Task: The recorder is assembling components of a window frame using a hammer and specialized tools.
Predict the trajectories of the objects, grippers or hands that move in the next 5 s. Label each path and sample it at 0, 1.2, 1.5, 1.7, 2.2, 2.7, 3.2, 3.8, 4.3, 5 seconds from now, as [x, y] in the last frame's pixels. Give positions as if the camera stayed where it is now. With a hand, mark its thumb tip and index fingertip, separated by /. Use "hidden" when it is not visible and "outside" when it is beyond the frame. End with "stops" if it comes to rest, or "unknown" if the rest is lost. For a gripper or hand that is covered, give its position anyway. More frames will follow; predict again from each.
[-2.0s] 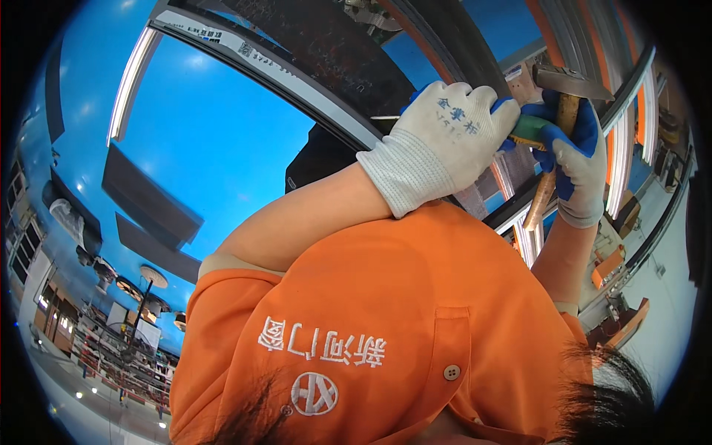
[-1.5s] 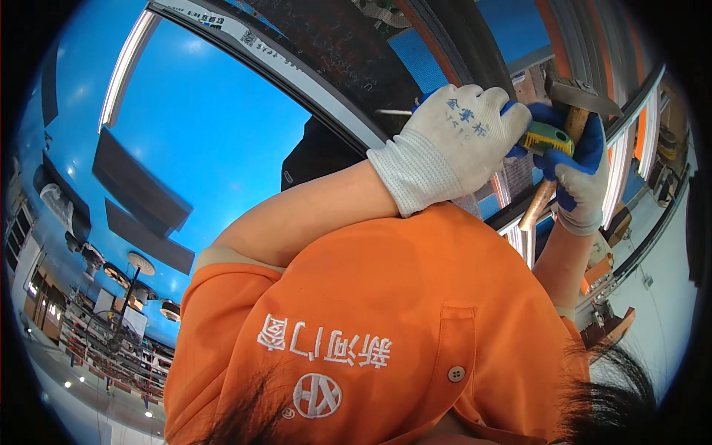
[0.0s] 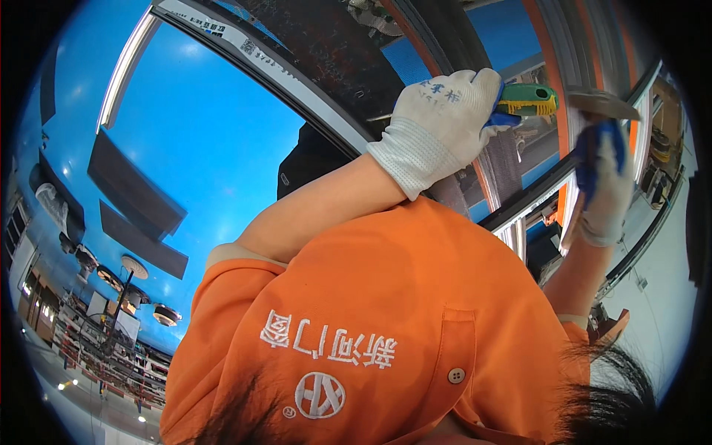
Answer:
wooden-handled hammer: [595, 139] [614, 123] [596, 116] [622, 126] [600, 128] [611, 126] [568, 103] [584, 108] [583, 123] [591, 123]
green and yellow screwdriver: [512, 99] [504, 85] [500, 77] [502, 79] [525, 97] [510, 73] [496, 70] [522, 114] [531, 108] [522, 82]
left hand: [492, 118]/[482, 90] [485, 104]/[470, 80] [479, 99]/[467, 78] [484, 103]/[467, 77] [498, 114]/[488, 87] [489, 97]/[475, 71] [480, 95]/[464, 71] [497, 128]/[488, 102] [504, 124]/[497, 95] [498, 106]/[489, 76]
right hand: [624, 143]/[617, 116] [628, 109]/[614, 91] [606, 92]/[589, 79] [640, 107]/[620, 88] [614, 107]/[596, 92] [622, 109]/[605, 94] [572, 86]/[562, 75] [616, 84]/[589, 68] [599, 103]/[576, 95] [603, 107]/[586, 95]

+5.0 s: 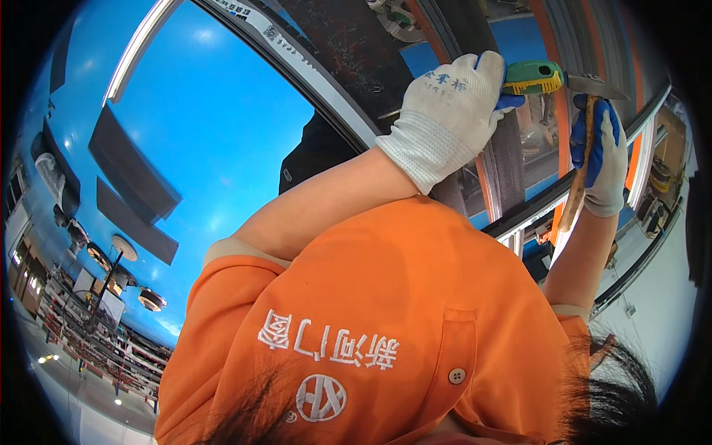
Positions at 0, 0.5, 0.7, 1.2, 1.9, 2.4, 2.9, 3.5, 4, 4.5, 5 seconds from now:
wooden-handled hammer: [589, 128] [630, 125] [613, 109] [600, 106] [566, 101] [625, 120] [560, 120] [574, 145] [569, 159] [575, 168] [530, 220]
green and yellow screwdriver: [517, 78] [514, 69] [512, 72] [506, 71] [499, 81] [502, 78] [502, 101] [518, 116] [523, 144] [523, 155] [496, 215]
left hand: [493, 102]/[485, 70] [495, 95]/[483, 63] [493, 98]/[480, 67] [486, 93]/[476, 67] [478, 97]/[465, 75] [478, 99]/[467, 79] [471, 113]/[466, 88] [489, 133]/[490, 108] [486, 156]/[500, 123] [492, 173]/[501, 139] [460, 213]/[478, 185]
right hand: [601, 111]/[584, 100] [631, 104]/[612, 85] [625, 95]/[617, 80] [612, 89]/[608, 75] [572, 83]/[558, 77] [629, 96]/[612, 84] [579, 97]/[557, 90] [590, 148]/[584, 130] [561, 159]/[561, 136] [560, 169]/[568, 141] [507, 238]/[515, 197]

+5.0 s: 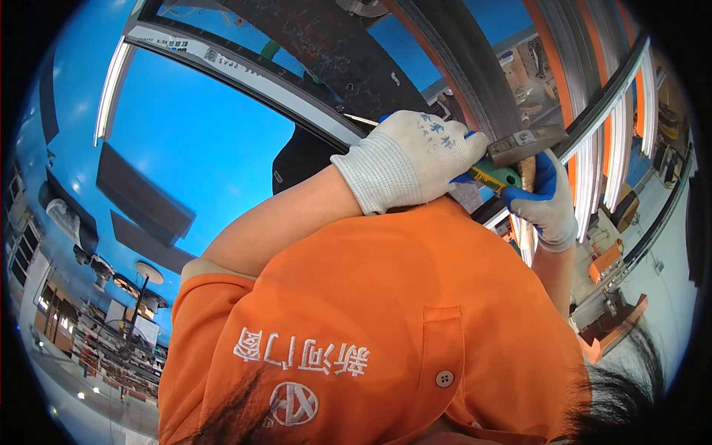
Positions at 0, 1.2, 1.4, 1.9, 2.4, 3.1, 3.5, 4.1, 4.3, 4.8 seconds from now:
wooden-handled hammer: [527, 172] [562, 152] [556, 129] [578, 128] [592, 125] [596, 129] [598, 133] [609, 115] [665, 156] [613, 115]
green and yellow screwdriver: [488, 172] [513, 139] [507, 126] [525, 122] [523, 114] [528, 118] [528, 120] [516, 93] stops
left hand: [449, 177]/[461, 143] [478, 158]/[489, 115] [476, 149]/[485, 103] [493, 146]/[502, 101] [504, 144]/[499, 92] unknown
right hand: [505, 197]/[506, 150] [535, 164]/[543, 126] [535, 140]/[541, 103] [552, 142]/[561, 99] [554, 138]/[582, 84] [556, 148]/[585, 92] [556, 149]/[589, 94] [621, 129]/[623, 100] [658, 133]/[643, 83] [598, 112]/[601, 91]

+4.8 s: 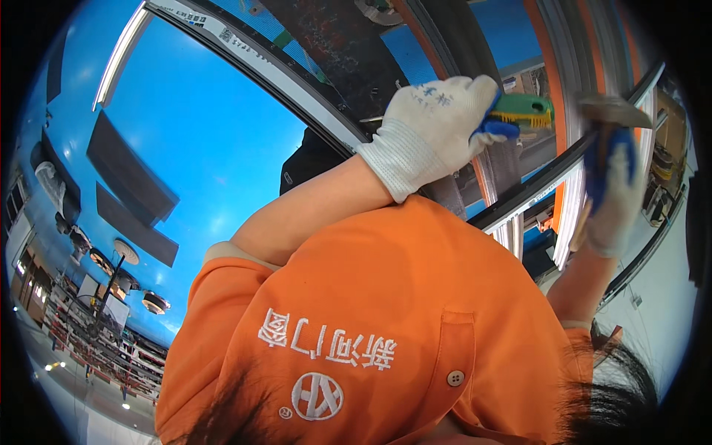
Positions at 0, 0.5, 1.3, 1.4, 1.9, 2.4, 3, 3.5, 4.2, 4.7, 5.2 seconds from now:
wooden-handled hammer: [605, 142] [564, 131] [592, 133] [583, 133] [582, 138] [580, 109] [564, 105] [617, 115] [550, 155] [546, 189] [537, 192]
green and yellow screwdriver: [507, 108] [498, 102] [507, 106] [508, 106] [508, 95] [496, 78] [480, 75] [489, 80] [505, 173] [500, 165] [503, 193]
left hand: [495, 129]/[478, 96] [489, 122]/[468, 95] [498, 128]/[479, 97] [500, 128]/[481, 96] [505, 121]/[484, 83] [495, 108]/[471, 73] [483, 101]/[456, 69] [481, 104]/[455, 87] [472, 167]/[479, 146] [258, 8]/outside [471, 196]/[486, 164]
right hand: [590, 137]/[595, 119] [584, 126]/[582, 113] [612, 123]/[597, 103] [603, 122]/[582, 103] [597, 129]/[578, 110] [611, 113]/[604, 91] [583, 99]/[585, 82] [606, 97]/[596, 78] [535, 164]/[541, 125] [520, 206]/[529, 163] [514, 214]/[526, 163]

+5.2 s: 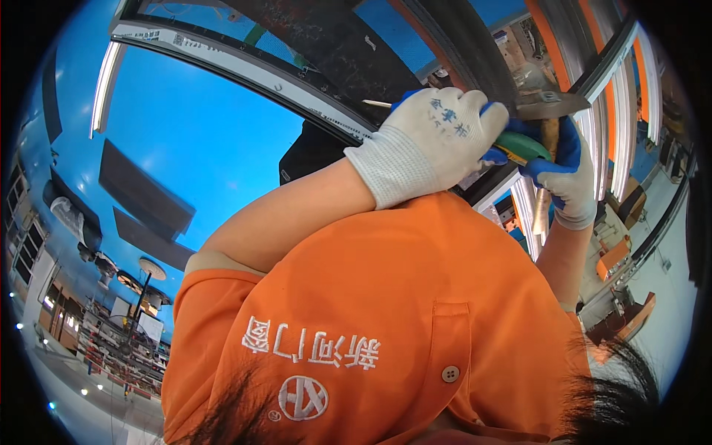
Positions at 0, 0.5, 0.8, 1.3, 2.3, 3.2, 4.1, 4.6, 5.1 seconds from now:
wooden-handled hammer: [550, 136] [562, 98] [570, 94] [578, 110] [580, 100] [627, 86] [575, 80] [580, 86] [588, 86]
green and yellow screwdriver: [511, 142] [511, 111] [517, 112] [526, 116] [523, 92] [501, 53] [525, 89] [521, 77] [521, 71]
left hand: [475, 152]/[485, 112] [481, 131]/[479, 91] [483, 132]/[487, 89] [484, 125]/[493, 85] [490, 115]/[489, 73] [489, 88]/[468, 59] [499, 107]/[494, 67] [496, 99]/[487, 60] [495, 96]/[483, 55]
right hand: [528, 164]/[530, 105] [539, 121]/[544, 67] [546, 130]/[550, 65] [547, 141]/[562, 78] [555, 110]/[565, 71] [609, 71]/[598, 56] [562, 82]/[557, 52] [560, 95]/[566, 47] [565, 103]/[578, 51]

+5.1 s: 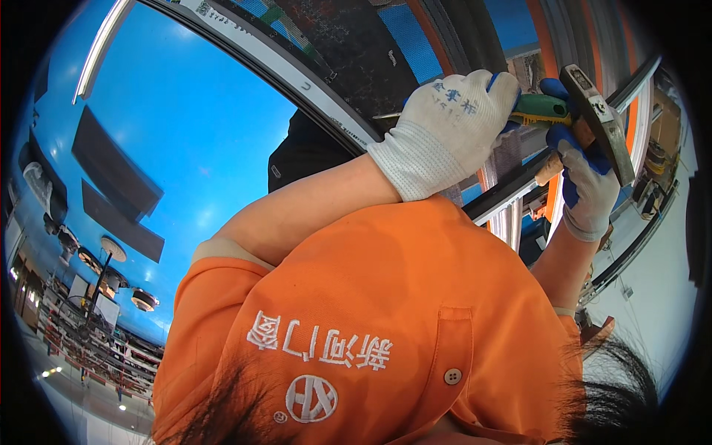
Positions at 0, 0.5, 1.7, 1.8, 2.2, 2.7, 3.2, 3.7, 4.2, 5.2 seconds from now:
wooden-handled hammer: [585, 133] [592, 143] [618, 123] [640, 156] [631, 143] [616, 119] [557, 115] [576, 128] [561, 130] [539, 184]
green and yellow screwdriver: [526, 108] [534, 107] [521, 92] [527, 95] [525, 93] [518, 92] [517, 109] [517, 95] [522, 142] [492, 166]
left hand: [496, 125]/[494, 86] [506, 131]/[504, 89] [505, 119]/[489, 83] [511, 119]/[494, 85] [502, 119]/[488, 90] [497, 114]/[482, 91] [493, 119]/[478, 102] [492, 111]/[475, 96] [492, 150]/[482, 127] [285, 13]/outside
right hand: [560, 144]/[583, 101] [564, 148]/[589, 97] [631, 122]/[623, 102] [637, 125]/[631, 110] [633, 113]/[623, 95] [601, 110]/[586, 96] [589, 100]/[576, 92] [592, 108]/[575, 97] [555, 127]/[549, 105] [536, 184]/[531, 163]

